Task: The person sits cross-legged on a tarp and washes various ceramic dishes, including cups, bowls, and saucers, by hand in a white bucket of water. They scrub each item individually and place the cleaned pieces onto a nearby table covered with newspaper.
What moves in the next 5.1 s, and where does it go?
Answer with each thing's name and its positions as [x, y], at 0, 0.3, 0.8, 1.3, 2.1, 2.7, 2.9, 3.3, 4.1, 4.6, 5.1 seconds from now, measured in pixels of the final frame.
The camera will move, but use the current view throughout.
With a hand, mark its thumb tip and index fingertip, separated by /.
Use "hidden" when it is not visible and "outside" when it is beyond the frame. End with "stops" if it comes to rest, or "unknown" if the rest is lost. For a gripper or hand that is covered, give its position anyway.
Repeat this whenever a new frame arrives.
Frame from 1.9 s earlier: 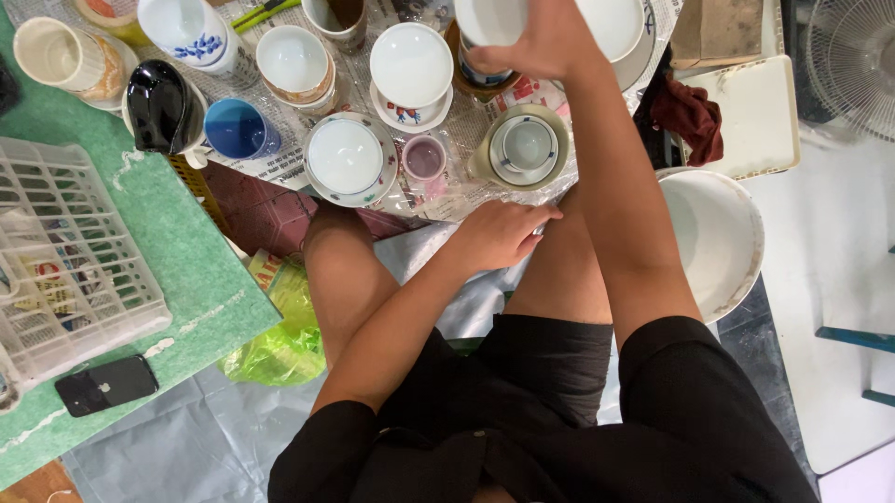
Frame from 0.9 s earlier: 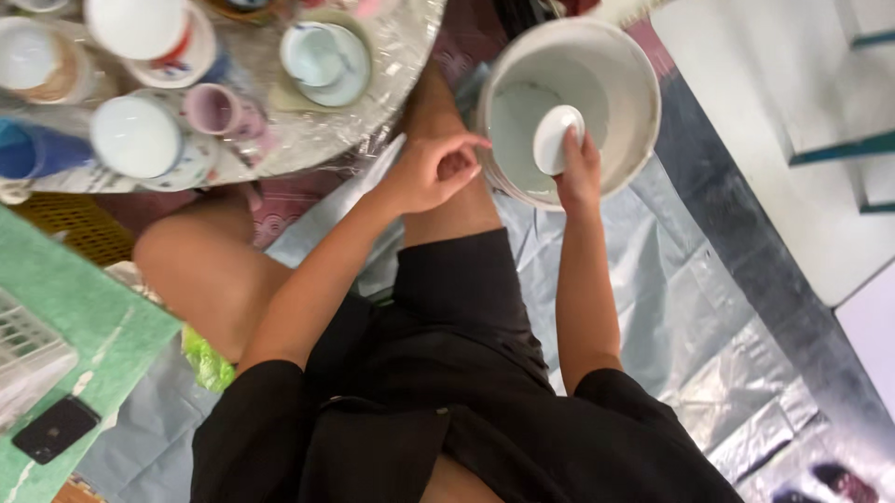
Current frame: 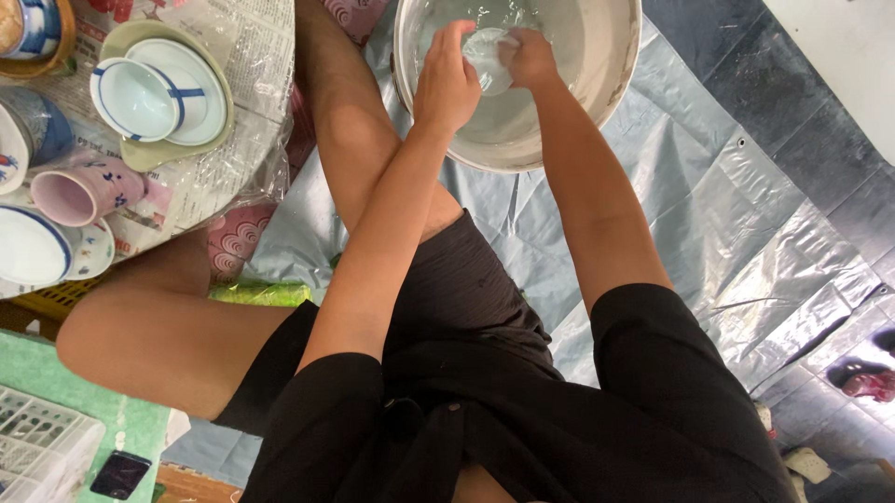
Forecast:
small white bowl: [488, 59] [482, 49] [504, 56] [504, 16] [483, 46] [494, 48] [491, 41] [533, 14] [486, 36] [492, 39] [499, 25]
left hand: [464, 63]/[468, 26] [471, 61]/[447, 24] [493, 59]/[471, 18] [476, 58]/[454, 1] [479, 47]/[456, 12] [486, 37]/[478, 2] [479, 44]/outside [471, 47]/outside [479, 46]/[455, 13] [482, 46]/[463, 4] [481, 53]/outside
right hand: [500, 44]/[502, 42] [494, 34]/[490, 33] [509, 41]/[510, 37] [523, 19]/outside [501, 39]/[496, 31] [511, 17]/[500, 18] [515, 17]/[512, 4] [529, 14]/[538, 4] [504, 30]/[503, 20] [497, 36]/[498, 20] [518, 26]/[522, 5]

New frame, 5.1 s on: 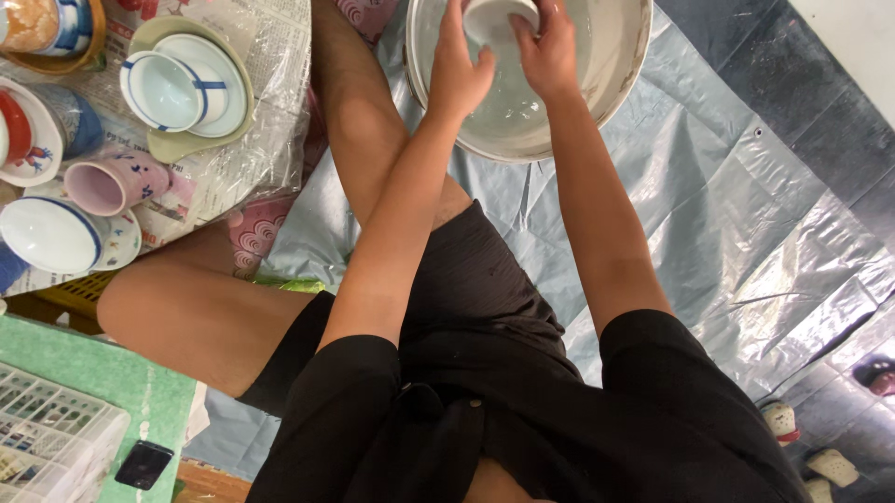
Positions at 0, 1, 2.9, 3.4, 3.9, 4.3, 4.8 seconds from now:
small white bowl: [501, 21] [523, 38] hidden hidden hidden hidden hidden
tan patterned teacup: [27, 22] [27, 22] [27, 22] [27, 22] [27, 22] [62, 72] [9, 82]
left hand: [483, 49]/outside [411, 137]/[396, 90] [193, 257]/[163, 236] [205, 247]/[171, 228] [198, 232]/[163, 209] [211, 222]/[172, 199] [225, 216]/[180, 195]
right hand: [519, 21]/[523, 0] [540, 40]/[547, 11] unknown

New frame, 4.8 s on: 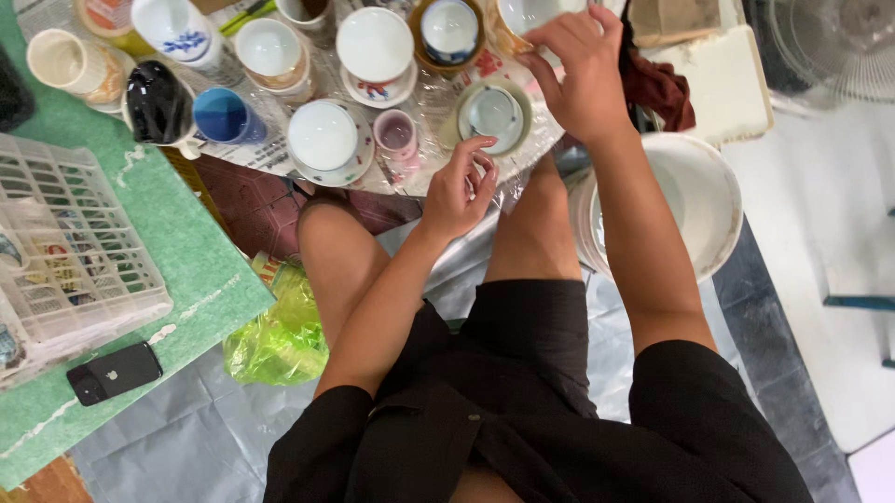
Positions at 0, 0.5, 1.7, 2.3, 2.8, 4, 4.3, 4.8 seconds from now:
tan patterned teacup: [529, 20] [714, 203] [630, 212] [712, 221] [719, 232] [689, 221] [663, 230] [656, 220]
left hand: [495, 174]/[490, 141] [599, 225]/[616, 202] [625, 208]/[661, 193] [634, 244]/[673, 187] [637, 250]/[670, 214] [621, 243]/[643, 198] [622, 254]/[620, 205] [609, 237]/[625, 194]
right hand: [531, 60]/[535, 48] [657, 216]/[668, 208] [608, 223]/[607, 219] [654, 244]/[647, 236] [629, 255]/[643, 229] [712, 253]/[696, 247] [706, 252]/[691, 253] [699, 252]/[685, 257]

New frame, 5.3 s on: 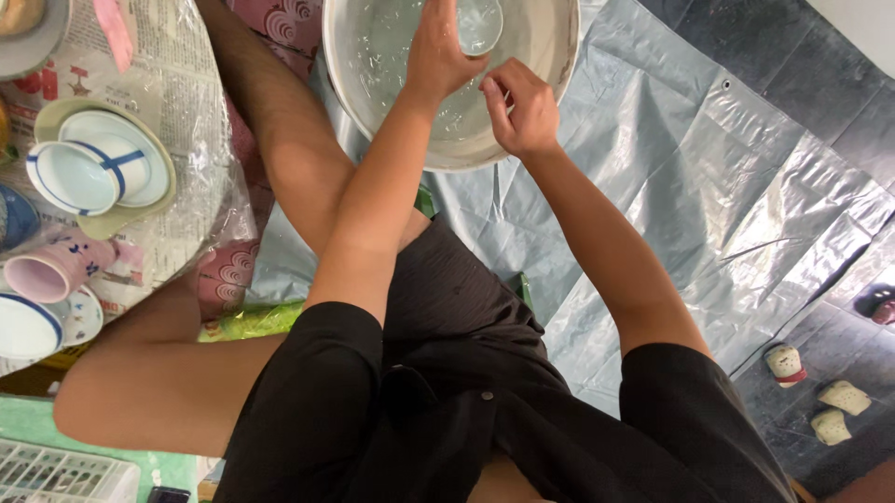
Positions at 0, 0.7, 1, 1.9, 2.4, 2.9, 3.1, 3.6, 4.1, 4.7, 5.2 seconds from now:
tan patterned teacup: [477, 24] hidden hidden [469, 63] [460, 65] [461, 68] [463, 69] [457, 68] [460, 76] [449, 64] [444, 79]
left hand: [482, 47]/outside [444, 57]/[451, 31] [423, 73]/[417, 61] [475, 92]/[453, 25] [466, 93]/[451, 35] [465, 102]/[451, 38] [469, 102]/[451, 37] [472, 96]/[447, 30] [471, 104]/[454, 42] [459, 88]/[439, 29] [438, 78]/[445, 49]
right hand: [490, 80]/[487, 88] [485, 80]/[482, 89] [480, 82]/[484, 87] [453, 107]/[451, 62] [444, 114]/[444, 81] [447, 118]/[449, 73] [454, 115]/[453, 94] [457, 112]/[458, 96] [459, 111]/[462, 95] [476, 82]/[476, 67] [477, 83]/[479, 42]

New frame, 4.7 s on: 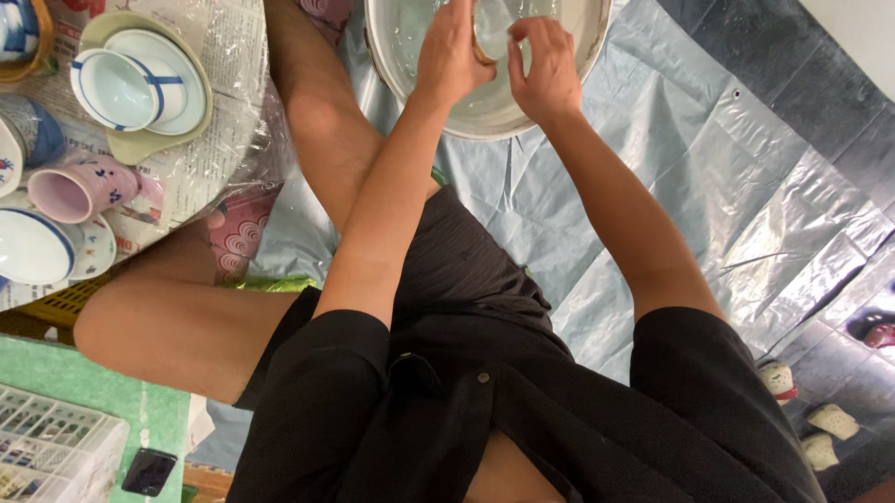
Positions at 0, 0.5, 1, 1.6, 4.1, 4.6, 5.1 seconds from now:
tan patterned teacup: [485, 34] [476, 51] [452, 55] [416, 60] hidden hidden hidden
blue and white checkered cup: [15, 28] [15, 28] hidden hidden hidden [187, 22] [464, 37]
left hand: [491, 60]/outside [470, 51]/[481, 20] [477, 54]/[483, 8] [440, 106]/[397, 21] [289, 192]/[266, 162] [322, 204]/[302, 181] [453, 49]/[453, 13]
right hand: [510, 51]/[512, 35] [511, 53]/[519, 9] [509, 39]/[513, 13] [446, 91]/[432, 79] unknown

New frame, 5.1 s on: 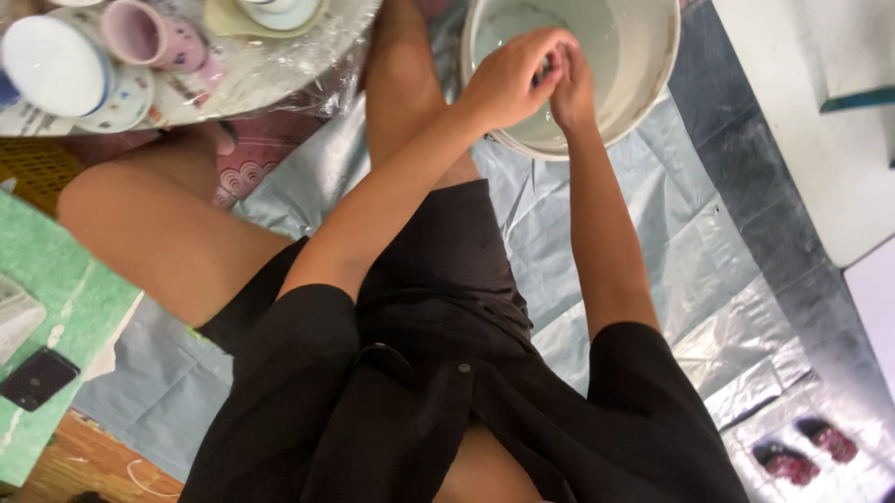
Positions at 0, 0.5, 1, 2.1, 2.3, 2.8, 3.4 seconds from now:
blue and white checkered cup: [545, 70] [529, 82] [553, 45] [559, 76] [560, 73] [548, 74] [530, 87]
left hand: [550, 72]/[567, 41] [525, 59]/[547, 22] [536, 80]/[552, 10] [542, 106]/[563, 39] [541, 105]/[565, 33] [530, 103]/[556, 37] [506, 101]/[527, 48]
right hand: [556, 52]/[546, 46] [522, 90]/[527, 88] [550, 71]/[550, 60] [541, 104]/[547, 83] [541, 109]/[541, 78] [625, 81]/[605, 80] [619, 84]/[607, 87]

